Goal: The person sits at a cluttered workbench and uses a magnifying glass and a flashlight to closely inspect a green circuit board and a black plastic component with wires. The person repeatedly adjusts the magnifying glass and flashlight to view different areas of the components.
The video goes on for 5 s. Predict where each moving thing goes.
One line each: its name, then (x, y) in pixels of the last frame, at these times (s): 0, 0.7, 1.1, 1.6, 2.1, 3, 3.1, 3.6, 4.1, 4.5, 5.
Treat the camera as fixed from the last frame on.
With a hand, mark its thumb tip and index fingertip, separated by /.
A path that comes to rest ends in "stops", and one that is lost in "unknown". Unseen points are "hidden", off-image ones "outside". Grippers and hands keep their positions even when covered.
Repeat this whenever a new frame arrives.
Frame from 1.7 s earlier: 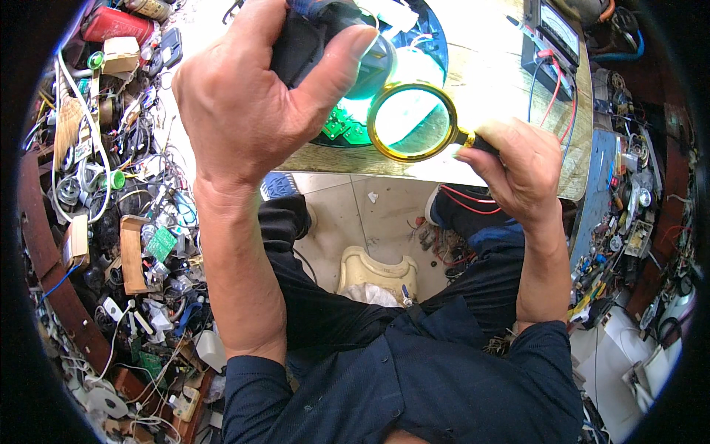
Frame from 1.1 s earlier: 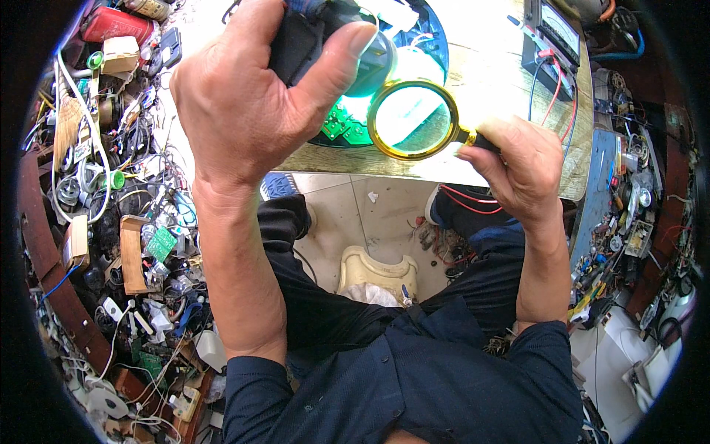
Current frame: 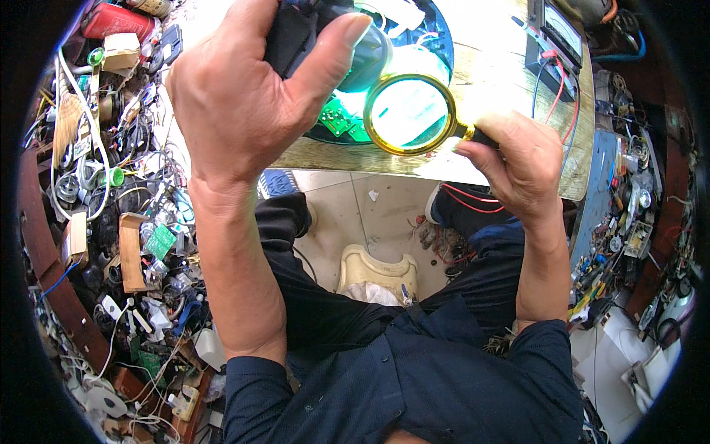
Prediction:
gold-rimmed magnifying glass: (410, 114) (412, 111) (414, 113) (420, 111) (426, 109) (441, 111) (442, 111) (443, 111) (445, 113) (443, 116) (443, 119)
black headlamp flashlight: (322, 36) (320, 36) (322, 35) (332, 32) (341, 29) (359, 28) (361, 28) (363, 29) stops
left hand: (360, 26)/(310, 16) (360, 27)/(305, 19) (364, 29)/(308, 20) (376, 29)/(319, 8) (381, 24)/(321, 11) (402, 17)/outside (400, 19)/outside (408, 16)/outside (405, 23)/(358, 0) (411, 21)/outside (409, 32)/(342, 18)
right hand: (456, 149)/(476, 124) (456, 146)/(475, 123) (458, 146)/(477, 123) (464, 146)/(481, 121) (468, 145)/(486, 123) (478, 147)/(496, 126) (479, 147)/(496, 126) (480, 147)/(498, 126) (480, 149)/(499, 128) stops

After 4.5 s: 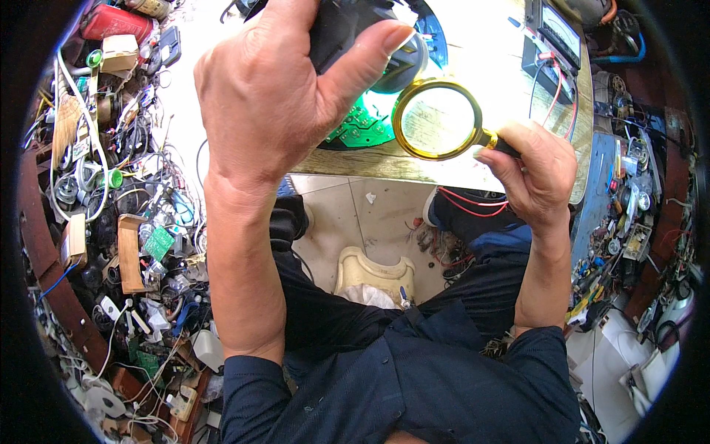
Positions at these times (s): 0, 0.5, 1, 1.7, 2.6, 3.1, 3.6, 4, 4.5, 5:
gold-rimmed magnifying glass: (437, 120) (436, 123) (436, 123) (435, 124) (424, 103) (417, 98) (426, 78) (418, 88) (400, 81) (407, 85)
black headlamp flashlight: (355, 33) (357, 35) (356, 36) (353, 36) (329, 24) (318, 25) outside outside (329, 4) (318, 3)
left hand: (400, 26)/(356, 0) (398, 37)/(331, 23) (402, 38)/(332, 27) (397, 40)/(331, 23) (370, 21)/(304, 19) (369, 26)/(297, 17) outside outside outside outside/(296, 3)
right hand: (476, 153)/(496, 132) (475, 157)/(495, 136) (474, 158)/(493, 137) (473, 158)/(492, 137) (467, 140)/(486, 118) (464, 134)/(479, 110) (473, 123)/(494, 99) (467, 131)/(486, 108) (450, 122)/(468, 95) (450, 125)/(467, 96)

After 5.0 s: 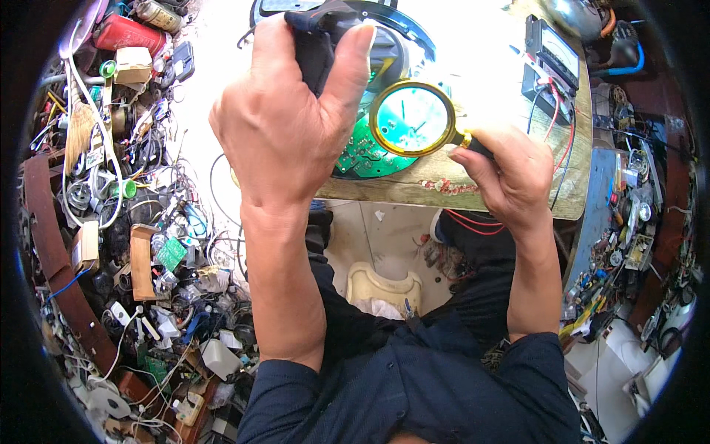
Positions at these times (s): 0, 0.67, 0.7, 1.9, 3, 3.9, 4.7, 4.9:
left hand: (368, 33)/(313, 46) (384, 41)/(334, 14) (384, 41)/(336, 12) (387, 51)/(340, 20) (381, 47)/(334, 17) (383, 49)/(334, 20) (387, 56)/(343, 29) (384, 53)/(338, 27)

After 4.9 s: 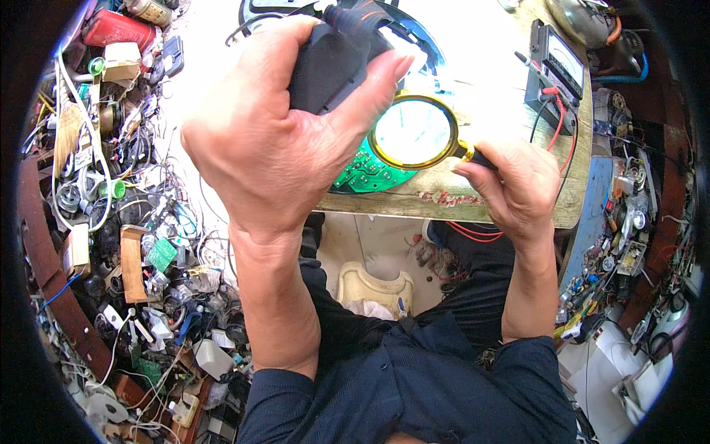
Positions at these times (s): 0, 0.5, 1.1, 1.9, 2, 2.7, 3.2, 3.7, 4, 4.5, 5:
gold-rimmed magnifying glass: (414, 131) (415, 130) (414, 131) (412, 129) (413, 129) (414, 129) (419, 129) (424, 129) (426, 128) stops
black headlamp flashlight: (338, 60) (337, 58) (337, 56) (337, 55) (339, 56) (343, 55) (349, 54) (364, 54) (366, 53) (367, 53) (380, 56)
left hand: (389, 63)/(338, 30) (378, 57)/(322, 31) (375, 55)/(322, 28) (379, 55)/(320, 31) (379, 55)/(320, 31) (380, 57)/(331, 28) (387, 58)/(335, 29) (449, 66)/(375, 21) (436, 64)/(366, 23) (411, 59)/(352, 24) (462, 70)/(390, 25)
right hand: (456, 168)/(474, 142) (457, 170)/(474, 141) (457, 168)/(476, 145) (455, 166)/(475, 143) (455, 165)/(475, 142) (457, 169)/(471, 138) (460, 166)/(473, 135) (465, 166)/(479, 139) (465, 167)/(480, 138) stops

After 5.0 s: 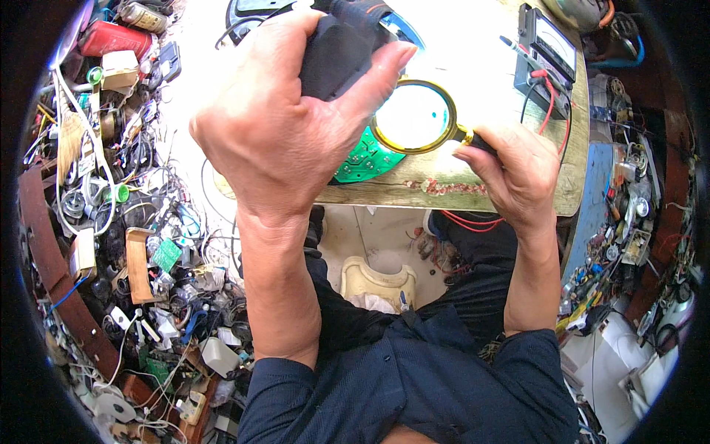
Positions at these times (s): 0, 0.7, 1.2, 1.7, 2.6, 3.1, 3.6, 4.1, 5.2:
gold-rimmed magnifying glass: (413, 115) (423, 115) (426, 119) (428, 116) (431, 118) (431, 124) (434, 128) (419, 133) (460, 73)
black headlamp flashlight: (342, 48) (356, 48) (364, 49) (367, 48) (364, 47) (363, 50) (370, 51) (354, 62) (250, 58)
left hand: (426, 53)/(349, 17) (445, 55)/(364, 16) (424, 57)/(356, 17) (428, 58)/(358, 12) (409, 54)/(353, 16) (408, 60)/(349, 19) (415, 65)/(355, 23) (398, 69)/(340, 31) (298, 49)/(232, 46)
right hand: (456, 154)/(472, 129) (463, 154)/(480, 130) (467, 156)/(483, 132) (469, 155)/(485, 134) (472, 158)/(489, 137) (472, 161)/(490, 140) (473, 163)/(490, 143) (464, 168)/(481, 147) (485, 125)/(498, 115)

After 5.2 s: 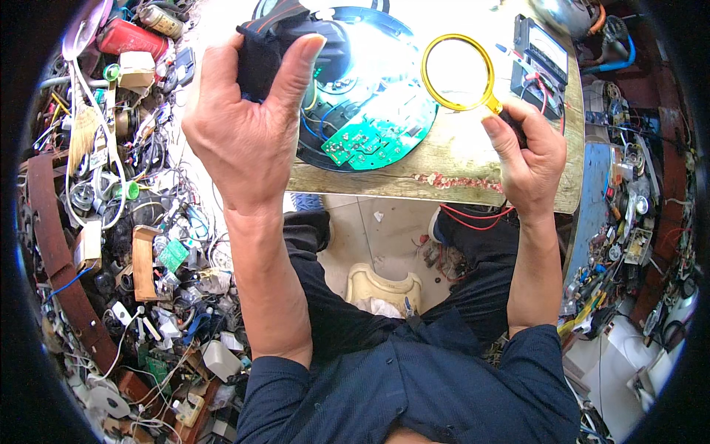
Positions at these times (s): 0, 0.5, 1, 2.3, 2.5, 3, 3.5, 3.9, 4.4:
gold-rimmed magnifying glass: (459, 74) (449, 82) (455, 87) (415, 115) (414, 116) (417, 116) (416, 117) (415, 117) (409, 119)
black headlamp flashlight: (288, 50) (328, 57) (332, 55) (338, 58) stops
left hand: (330, 45)/(272, 40) (366, 57)/(310, 39) (366, 50)/(312, 34) (376, 54)/(320, 35) (374, 57)/(320, 37) (373, 56)/(319, 35) (382, 57)/(324, 34) (378, 59)/(324, 34) (376, 59)/(318, 36)
right hand: (483, 119)/(494, 110) (476, 125)/(486, 114) (481, 129)/(493, 118) (454, 152)/(468, 131) stops

